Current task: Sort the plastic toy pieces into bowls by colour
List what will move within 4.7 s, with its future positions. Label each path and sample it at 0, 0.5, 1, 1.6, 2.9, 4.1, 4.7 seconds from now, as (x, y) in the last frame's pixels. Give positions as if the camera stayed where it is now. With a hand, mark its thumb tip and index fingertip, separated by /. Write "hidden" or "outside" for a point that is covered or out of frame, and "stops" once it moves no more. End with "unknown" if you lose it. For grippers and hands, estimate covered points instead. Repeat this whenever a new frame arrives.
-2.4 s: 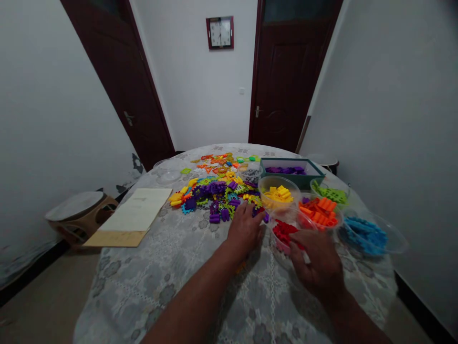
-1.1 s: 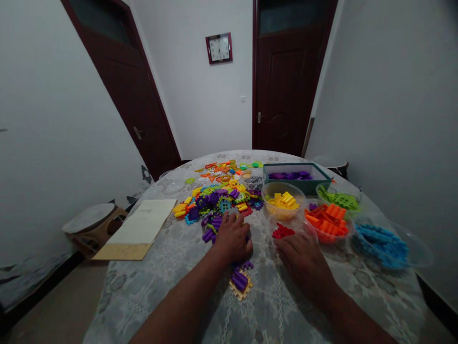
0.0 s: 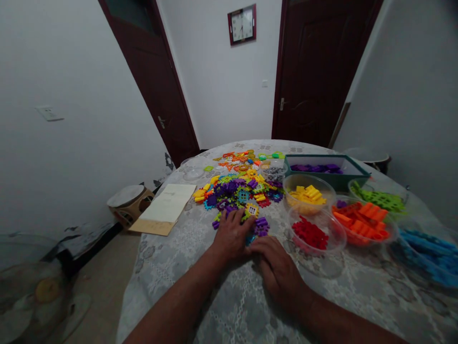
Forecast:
purple gear piece: hidden hidden hidden hidden hidden (255, 245) (273, 235)
yellow toothed ring piece: hidden hidden hidden hidden (256, 249) (251, 239) (256, 239)
purple ridged block: hidden hidden hidden hidden hidden (227, 218) (232, 231)
pale yellow square piece: (251, 210) (256, 207) (259, 209) (257, 209) (252, 206) (230, 203) (242, 215)
left hand: (258, 248)/(255, 217) (267, 238)/(259, 207) (281, 241)/(267, 212) (266, 227)/(263, 218) (259, 223)/(262, 213) (228, 207)/(225, 196) (239, 221)/(239, 210)
right hand: (265, 260)/(249, 254) (272, 251)/(266, 253) (261, 296)/(255, 299) (260, 289)/(253, 291) (259, 282)/(253, 288) (258, 250)/(253, 239) (264, 235)/(262, 236)

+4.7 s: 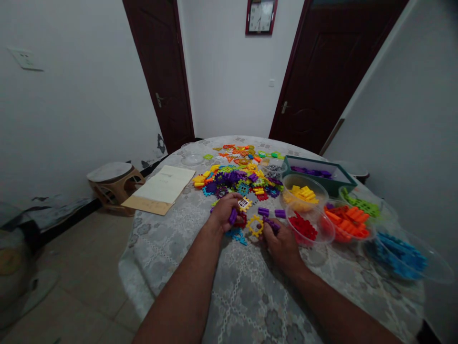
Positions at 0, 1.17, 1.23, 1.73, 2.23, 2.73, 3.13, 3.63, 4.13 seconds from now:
purple gear piece: (272, 225) (272, 220) (273, 223) (299, 208) hidden hidden hidden hidden hidden
yellow toothed ring piece: (255, 226) (255, 203) (255, 205) (257, 206) (256, 207) (257, 205) (257, 204) (268, 212) (309, 183)
purple ridged block: (233, 217) (238, 217) (238, 219) (240, 220) (240, 220) (240, 219) (239, 218) (244, 225) (243, 224)
pale yellow square piece: (245, 204) hidden hidden hidden hidden hidden hidden hidden (261, 205)
left hand: (241, 208)/(241, 198) (252, 202)/(247, 201) (253, 203)/(248, 202) (255, 205)/(251, 205) (255, 205)/(250, 205) (254, 204)/(250, 204) (253, 204)/(250, 202) (262, 212)/(259, 209) (258, 214)/(255, 203)
right hand: (264, 223)/(260, 225) (275, 227)/(273, 233) (280, 228)/(278, 235) (306, 212)/(301, 217) (333, 187)/(330, 181) (295, 234)/(287, 222) (290, 231)/(283, 217) (276, 214)/(271, 208) (315, 183)/(314, 176)

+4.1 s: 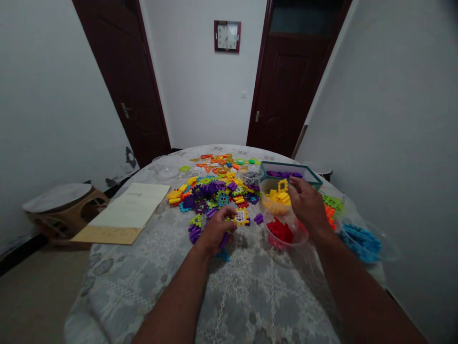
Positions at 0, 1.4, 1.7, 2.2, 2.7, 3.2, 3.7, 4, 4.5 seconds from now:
purple ridged block: (224, 240) (262, 272) (264, 270) (271, 248) hidden hidden hidden hidden hidden
lime green toothed piece: hidden (229, 221) (230, 223) (237, 216) (237, 219) (251, 222) (333, 189) hidden hidden
left hand: (238, 226)/(236, 215) (230, 225)/(234, 208) (235, 223)/(237, 208) (239, 218)/(237, 209) (239, 213)/(236, 215) (248, 220)/(248, 223) (216, 197)/(215, 198) (215, 210)/(209, 200) (221, 269)/(214, 219)
right hand: (288, 188)/(286, 180) (266, 262)/(254, 245) (265, 278)/(254, 267) (277, 251)/(269, 238) (287, 176)/(289, 164) (260, 219)/(255, 219) (337, 184)/(336, 180) (275, 225)/(266, 215) (231, 219)/(242, 209)

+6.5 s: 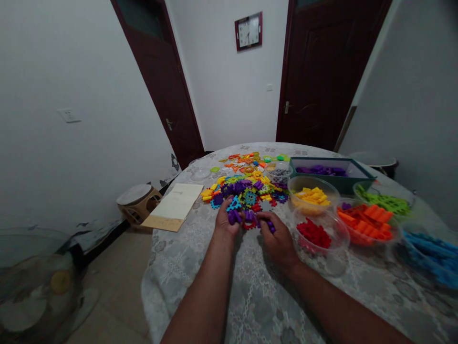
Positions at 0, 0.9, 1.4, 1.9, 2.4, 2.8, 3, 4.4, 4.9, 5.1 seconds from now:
blue triangle piece: (234, 204) (246, 217) (244, 212) (244, 212) (247, 212) (249, 213) (251, 217) (260, 220) (264, 217) (311, 205)
bunch of purple blocks: (269, 226) (273, 222) (264, 222) (286, 224) (327, 164) hidden hidden hidden hidden hidden
lime green toothed piece: hidden (254, 211) (251, 206) (252, 208) (257, 210) (260, 212) (262, 215) hidden hidden hidden
purple ridged block: (233, 218) (252, 226) (249, 221) (251, 223) (253, 225) (256, 227) (257, 230) (260, 237) stops
left hand: (235, 198)/(233, 198) (246, 208)/(248, 205) (243, 206)/(243, 201) (244, 206)/(245, 202) (246, 207)/(248, 203) (248, 207)/(253, 203) (251, 208)/(256, 205) (257, 207)/(268, 210) (263, 210)/(267, 212) (262, 209)/(269, 210)
right hand: (262, 224)/(255, 218) (266, 219)/(262, 211) (263, 224)/(254, 213) (283, 223)/(275, 215) (324, 144)/(325, 145) (303, 170)/(302, 166) (276, 208)/(270, 201) (308, 202)/(305, 199) (270, 215)/(266, 209) (318, 207)/(311, 198)

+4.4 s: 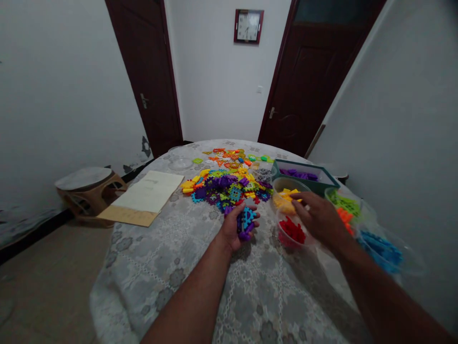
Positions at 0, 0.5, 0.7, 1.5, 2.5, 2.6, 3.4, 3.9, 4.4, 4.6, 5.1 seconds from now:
blue triangle piece: (248, 218) (252, 215) (299, 205) hidden hidden hidden hidden hidden hidden hidden hidden
purple ridged block: (245, 235) (245, 235) (245, 233) (245, 231) (298, 171) (307, 158) hidden hidden hidden hidden hidden
purple ridged block: hidden hidden hidden hidden (245, 218) (246, 219) (249, 223) (247, 221) (253, 218) (255, 217) hidden
left hand: (245, 204)/(254, 208) (250, 207)/(253, 210) (249, 206)/(256, 208) (243, 204)/(250, 208) (235, 204)/(241, 202) (234, 204)/(242, 201) (237, 203)/(246, 202) stops
right hand: (295, 202)/(291, 199) (259, 213)/(255, 207) (306, 207)/(300, 198) (299, 243)/(292, 228) (297, 177)/(291, 170) (305, 168)/(300, 158) (258, 216)/(249, 206) (293, 170)/(289, 161) (253, 228)/(242, 221) (257, 222)/(248, 220) (296, 169)/(298, 158)

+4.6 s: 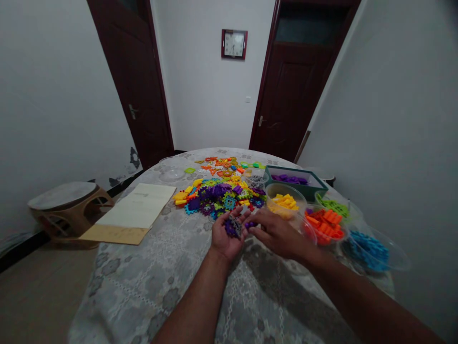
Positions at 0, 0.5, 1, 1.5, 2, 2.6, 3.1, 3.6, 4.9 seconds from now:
grey toothed piece: (235, 227) (234, 227) (234, 223) (264, 175) hidden hidden hidden hidden hidden
dark purple square piece: (230, 229) (230, 229) (231, 230) (235, 226) (236, 225) (248, 232) (303, 225) hidden hidden
left hand: (231, 213)/(240, 207) (231, 213)/(240, 208) (231, 214)/(240, 208) (232, 208)/(239, 214) (229, 206)/(239, 212) (227, 207)/(233, 211) (229, 211)/(230, 213) (226, 208)/(227, 213) (203, 188)/(195, 185)
right hand: (253, 230)/(245, 229) (287, 175)/(288, 164) (244, 237)/(236, 230) (265, 177)/(262, 178) (239, 229)/(231, 225) (260, 232)/(253, 228) (314, 225)/(306, 220) (287, 188)/(283, 184) (226, 243)/(232, 218)

